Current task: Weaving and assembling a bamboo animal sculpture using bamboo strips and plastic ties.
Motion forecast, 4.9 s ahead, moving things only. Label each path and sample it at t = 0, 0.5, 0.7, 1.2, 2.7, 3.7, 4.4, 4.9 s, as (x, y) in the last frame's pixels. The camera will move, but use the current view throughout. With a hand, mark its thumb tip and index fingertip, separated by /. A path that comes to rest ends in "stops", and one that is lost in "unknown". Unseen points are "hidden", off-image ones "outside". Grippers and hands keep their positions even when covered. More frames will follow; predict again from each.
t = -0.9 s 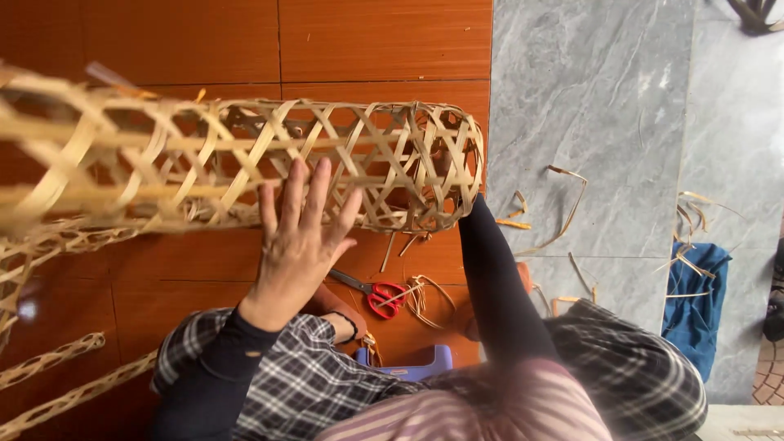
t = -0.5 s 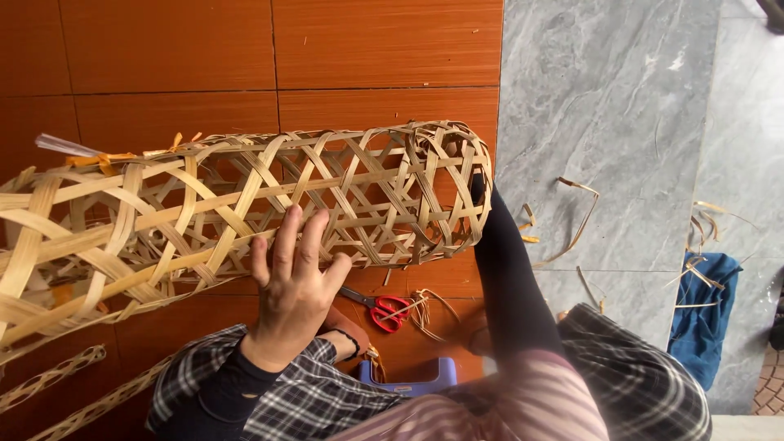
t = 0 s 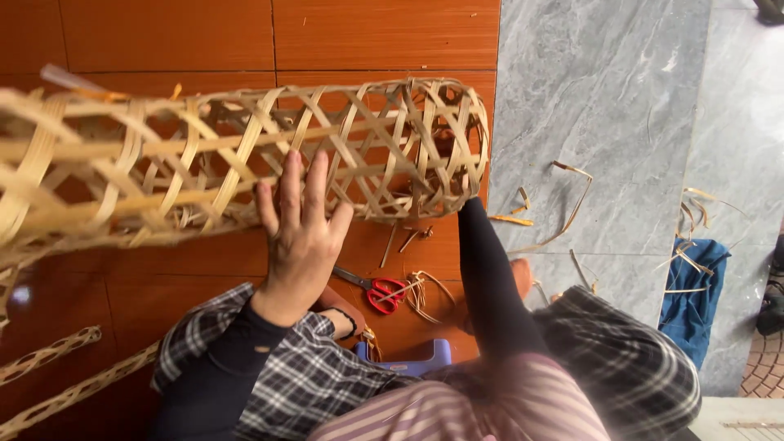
woven bamboo animal sculpture: (331, 153) (362, 130) (360, 154) (366, 153) (367, 166) (89, 255) (71, 281) (54, 280)
left hand: (334, 208)/(334, 218) (281, 244)/(265, 244) (290, 229)/(266, 202) (290, 206)/(277, 202) (266, 227)/(249, 222) (215, 285)/(187, 275) (199, 317)/(185, 321) (75, 365)/(49, 370)
right hand: (433, 177)/(444, 149) (433, 210)/(466, 171) (434, 207)/(450, 178) (442, 205)/(447, 197) (318, 209)/(328, 173) (157, 323)/(174, 292) (414, 245)/(409, 247) (436, 263)/(425, 255)

